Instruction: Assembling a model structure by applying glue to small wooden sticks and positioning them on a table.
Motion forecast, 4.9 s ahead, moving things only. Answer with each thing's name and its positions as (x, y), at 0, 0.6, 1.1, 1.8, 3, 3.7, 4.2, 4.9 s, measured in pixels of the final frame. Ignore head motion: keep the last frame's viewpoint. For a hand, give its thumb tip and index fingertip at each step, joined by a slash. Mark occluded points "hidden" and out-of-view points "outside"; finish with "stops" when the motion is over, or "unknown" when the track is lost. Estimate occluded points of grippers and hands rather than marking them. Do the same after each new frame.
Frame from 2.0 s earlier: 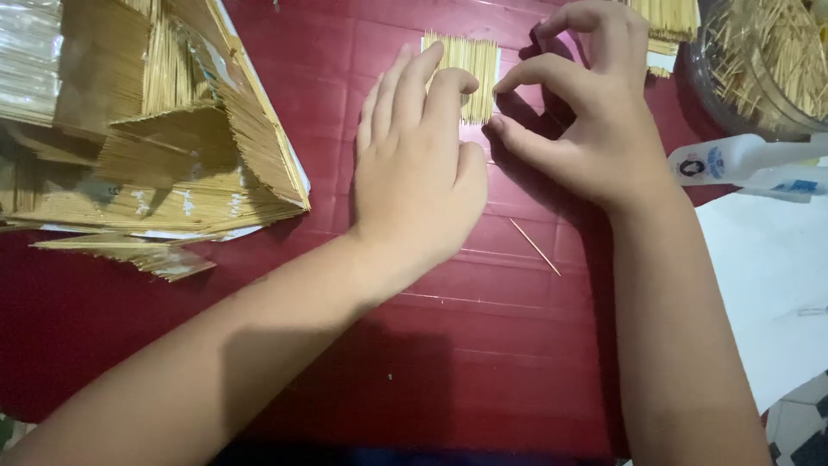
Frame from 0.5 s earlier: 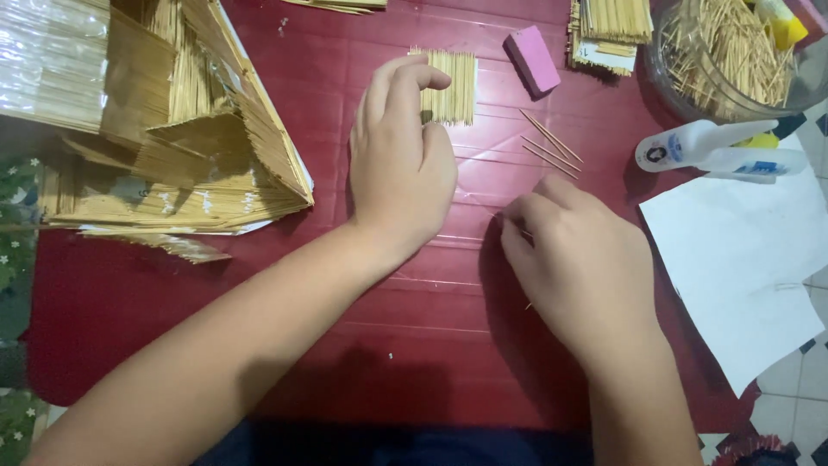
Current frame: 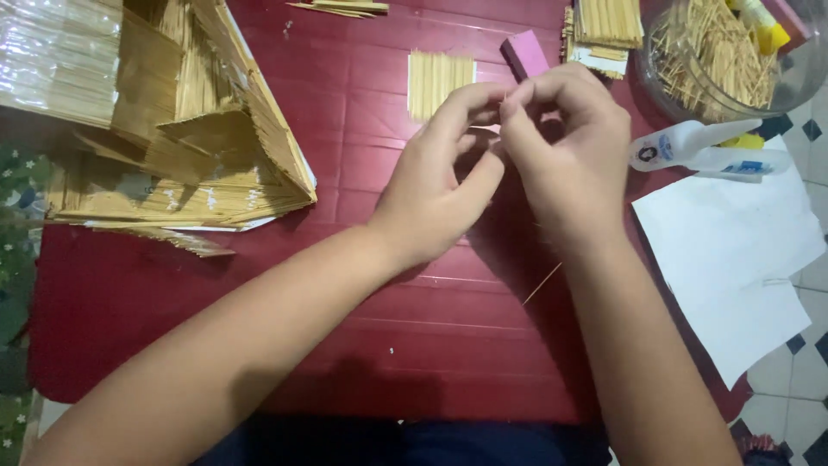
pink sanding block: (524, 56) (524, 56) (572, 32) (490, 57) (498, 47) (488, 58) (511, 40) (464, 68)
thin wooden toothpick: (502, 114) (482, 84) (484, 86) (480, 88) (477, 84) (475, 96) (483, 90) (475, 88)
left hand: (503, 156)/(516, 96) (484, 105)/(488, 69) (478, 108)/(484, 75) (471, 105)/(483, 89) (466, 110)/(473, 94) (465, 123)/(478, 97) (466, 119)/(479, 102) (457, 124)/(473, 96)
right hand: (509, 110)/(509, 114) (510, 73)/(526, 46) (570, 59)/(600, 34) (511, 85)/(504, 63) (516, 79)/(507, 51) (503, 79)/(501, 70) (522, 77)/(527, 45) (492, 86)/(481, 64)

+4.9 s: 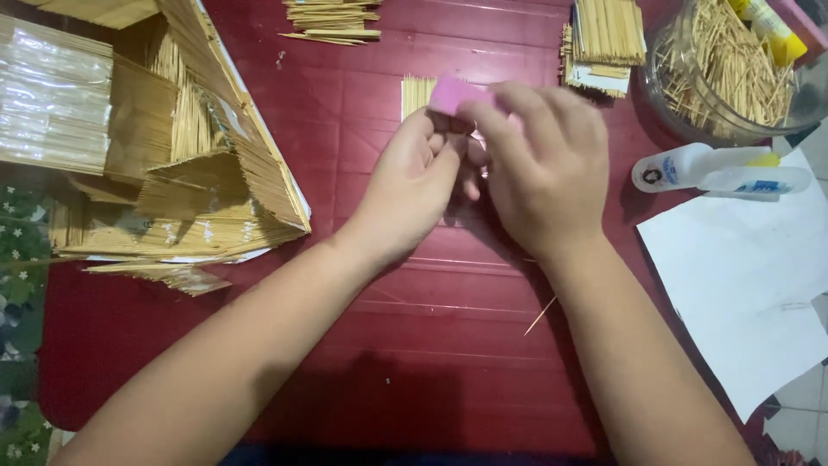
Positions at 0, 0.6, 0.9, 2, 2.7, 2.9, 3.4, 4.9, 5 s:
pink sanding block: (461, 100) (484, 78) (490, 87) (473, 118) (459, 106) (489, 95) (499, 86) (523, 79) (478, 99)
left hand: (456, 153)/(472, 125) (459, 142)/(471, 129) (459, 139)/(474, 129) (459, 138)/(472, 127) (454, 139)/(465, 124) (451, 135)/(464, 114) (450, 115)/(463, 122) (449, 130)/(465, 126) (449, 131)/(466, 124)
right hand: (489, 116)/(477, 97) (503, 113)/(498, 94) (497, 122)/(496, 96) (496, 163)/(494, 125) (496, 145)/(482, 110) (512, 136)/(507, 99) (507, 146)/(518, 105) (537, 129)/(539, 94) (508, 141)/(500, 112)

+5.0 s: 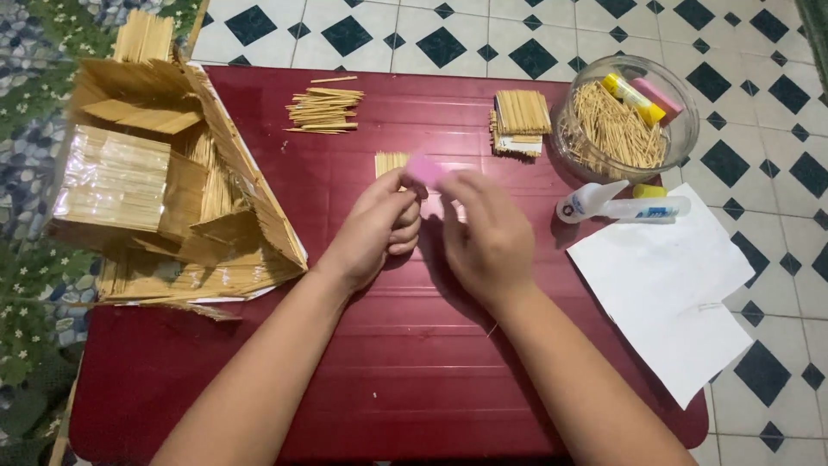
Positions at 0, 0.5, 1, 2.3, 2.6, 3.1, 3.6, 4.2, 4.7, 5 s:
pink sanding block: (426, 172) (443, 165) (460, 154) (436, 162) (460, 153) (417, 173) stops
right hand: (452, 198)/(440, 179) (464, 191)/(458, 177) (474, 184)/(469, 173) (459, 191)/(453, 176) (471, 184)/(467, 161) (450, 196)/(434, 179) (450, 195)/(436, 173) (455, 192)/(438, 176) (452, 196)/(437, 180) (453, 193)/(439, 171)

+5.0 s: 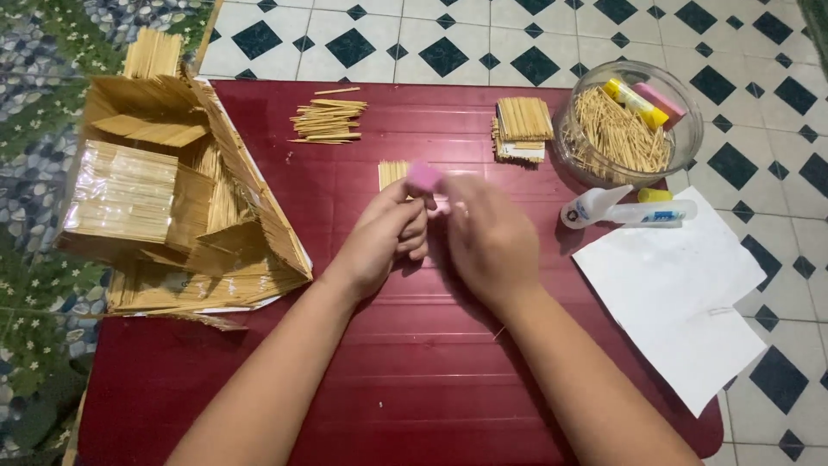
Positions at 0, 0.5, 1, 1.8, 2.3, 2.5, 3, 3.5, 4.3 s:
pink sanding block: (426, 179) (421, 185) (455, 161) (473, 152) (477, 155) (489, 150) (467, 162) (457, 168) (439, 177)
thin wooden toothpick: hidden hidden hidden (441, 210) (432, 194) (433, 193) (434, 191) (432, 184) (436, 198)
left hand: (418, 203)/(432, 199) (415, 204)/(429, 198) (417, 197)/(429, 204) (429, 201)/(434, 201) (426, 194)/(432, 193) (409, 180)/(416, 182) (418, 196)/(417, 192) (414, 195)/(414, 191) (426, 207)/(442, 207)
right hand: (457, 202)/(442, 180) (451, 210)/(437, 189) (470, 190)/(463, 171) (488, 184)/(484, 166) (492, 184)/(491, 165) (503, 181)/(502, 159) (480, 188)/(479, 172) (467, 202)/(466, 187) (460, 208)/(452, 184)

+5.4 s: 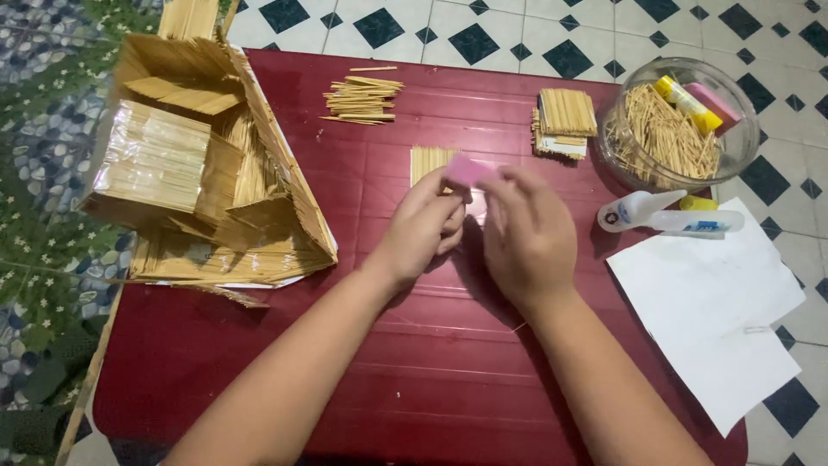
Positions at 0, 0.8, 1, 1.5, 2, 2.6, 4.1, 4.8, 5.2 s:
pink sanding block: (468, 172) (504, 153) (509, 150) (480, 163) (486, 164) (465, 171) (473, 162) (509, 143) (454, 170)
right hand: (495, 194)/(483, 180) (514, 181)/(508, 164) (522, 180)/(516, 162) (505, 193)/(492, 177) (502, 193)/(497, 179) (490, 198)/(472, 178) (503, 181)/(481, 168) (520, 177)/(516, 153) (490, 190)/(473, 174)

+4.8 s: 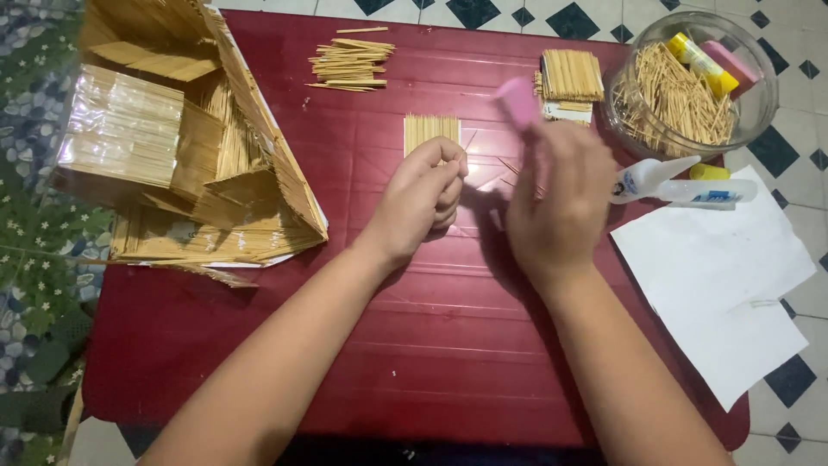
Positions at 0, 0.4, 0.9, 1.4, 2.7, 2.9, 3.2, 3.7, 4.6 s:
pink sanding block: (520, 105) (459, 138) (492, 119) (517, 112) (476, 132) (500, 124) (473, 136) (528, 113) (517, 115)
right hand: (531, 144)/(528, 116) (498, 160)/(480, 142) (512, 150)/(504, 132) (534, 144)/(530, 121) (503, 158)/(496, 138) (514, 156)/(510, 133) (505, 167)/(496, 143) (540, 145)/(541, 127) (534, 150)/(531, 126)

